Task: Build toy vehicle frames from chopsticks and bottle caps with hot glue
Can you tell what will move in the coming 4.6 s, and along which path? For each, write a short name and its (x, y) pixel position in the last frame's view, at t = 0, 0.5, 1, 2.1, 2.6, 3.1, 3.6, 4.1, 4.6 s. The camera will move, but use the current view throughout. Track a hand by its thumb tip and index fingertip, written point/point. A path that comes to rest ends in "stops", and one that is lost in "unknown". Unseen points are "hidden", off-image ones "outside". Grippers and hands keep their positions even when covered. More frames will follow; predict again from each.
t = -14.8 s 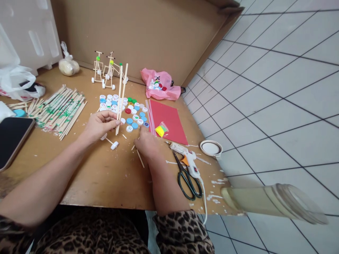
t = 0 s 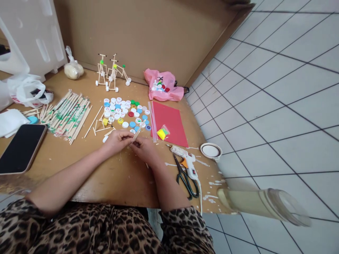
left hand: (134, 140)/(137, 141) (135, 142)/(138, 144) (137, 140)/(139, 141) (135, 142)/(136, 143) (137, 147)/(136, 148) (136, 150)/(134, 151) (139, 146)/(139, 148) (137, 144)/(138, 148) (139, 146)/(133, 150)
right hand: (130, 144)/(128, 147) (131, 144)/(127, 146) (131, 142)/(132, 147) (130, 145)/(128, 149) (135, 136)/(138, 140) (133, 136)/(138, 143) stops

